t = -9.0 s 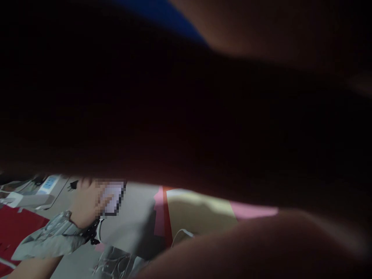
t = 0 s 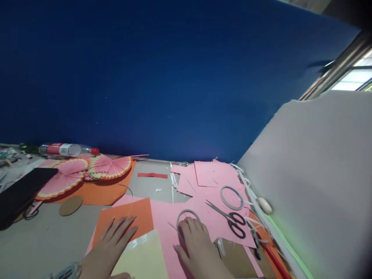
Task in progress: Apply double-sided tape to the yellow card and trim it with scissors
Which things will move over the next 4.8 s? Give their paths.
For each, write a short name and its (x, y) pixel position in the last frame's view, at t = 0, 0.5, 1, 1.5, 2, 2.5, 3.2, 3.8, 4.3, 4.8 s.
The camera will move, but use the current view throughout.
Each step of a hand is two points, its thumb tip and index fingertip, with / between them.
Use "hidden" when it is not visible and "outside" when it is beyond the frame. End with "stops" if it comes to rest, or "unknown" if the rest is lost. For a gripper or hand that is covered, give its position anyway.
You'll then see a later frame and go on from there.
double-sided tape roll: (189, 222) (203, 213) (186, 232) (199, 241) (203, 248) (203, 248) (206, 240) (199, 244) stops
yellow card: (142, 262) (160, 266) (158, 268) (158, 268) (158, 268) (156, 276) outside (171, 270) (173, 273) (173, 273)
orange card: (123, 236) (141, 241) (155, 234) (155, 234) (155, 234) (156, 237) (161, 237) stops
left hand: (131, 278)/(138, 229) (156, 276)/(165, 238) (159, 239)/(159, 226) (159, 256)/(154, 266) (162, 271)/outside outside/(143, 255) outside/(141, 265) (139, 267)/(152, 257) outside/(151, 255) outside/(152, 249)
right hand: (179, 245)/(179, 232) (201, 225)/(201, 229) (189, 251)/(188, 257) (199, 253)/(198, 255) (176, 272)/(172, 264) (173, 257)/(173, 270) (197, 221)/(199, 228) (156, 245)/(160, 257) (154, 241)/(158, 250) (157, 241)/(159, 250)

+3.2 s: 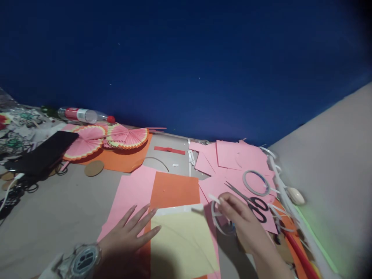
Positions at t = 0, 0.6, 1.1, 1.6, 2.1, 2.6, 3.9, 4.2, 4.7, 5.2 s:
double-sided tape roll: (226, 217) (215, 218) stops
yellow card: (181, 242) (188, 235) stops
left hand: (136, 231)/(160, 226) (157, 227)/(170, 222) (162, 262)/(169, 220) (162, 258)/(170, 215) (159, 258)/(167, 216) (160, 262)/(167, 218) (159, 259)/(167, 218) (158, 255)/(166, 219) stops
right hand: (221, 200)/(221, 206) (175, 214)/(179, 224) (172, 209)/(176, 218) stops

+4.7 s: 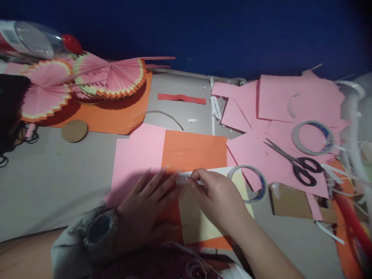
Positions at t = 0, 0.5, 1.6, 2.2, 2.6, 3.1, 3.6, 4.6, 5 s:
left hand: (177, 226)/(183, 187) (176, 226)/(183, 186) (177, 229)/(182, 186) (176, 222)/(182, 186) (174, 217)/(182, 187) unknown

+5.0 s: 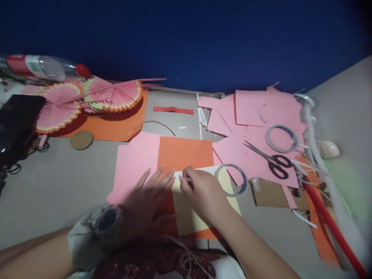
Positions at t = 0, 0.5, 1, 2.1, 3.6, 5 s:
double-sided tape roll: (231, 180) (231, 180) (231, 180) (239, 174) (234, 172) (234, 174)
yellow card: (203, 199) (203, 199) (203, 200) (199, 206) (194, 207) (196, 206)
left hand: (173, 213)/(176, 179) (177, 216)/(180, 181) (174, 213)/(178, 180) (172, 211)/(180, 184) (178, 215)/(177, 182) (185, 223)/(182, 181)
right hand: (184, 177)/(188, 181) (184, 177)/(187, 181) (197, 174)/(200, 183) (212, 190)/(211, 180) (201, 179)/(202, 183) (200, 180)/(200, 182)

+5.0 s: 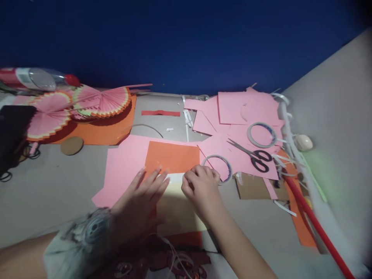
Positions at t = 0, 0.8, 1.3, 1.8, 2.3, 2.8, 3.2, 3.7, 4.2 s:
double-sided tape roll: (217, 170) (217, 171) (217, 171) (214, 169) (202, 171) (202, 170) (201, 168) stops
yellow card: (183, 202) (183, 206) (183, 204) (180, 202) (163, 205) stops
orange card: (173, 174) (171, 176) (170, 175) (163, 174) (147, 176) stops
left hand: (171, 219)/(169, 180) (171, 222)/(171, 185) (174, 216)/(174, 179) (166, 214)/(167, 177) (158, 219)/(155, 178) (167, 213)/(166, 178) (166, 213)/(169, 183) stops
right hand: (186, 178)/(187, 180) (186, 179)/(186, 180) (190, 175)/(191, 179) (206, 180)/(209, 179) (188, 184)/(185, 173) (182, 181)/(186, 183) (180, 178)/(188, 183) (182, 177)/(186, 181) (182, 176)/(185, 181)

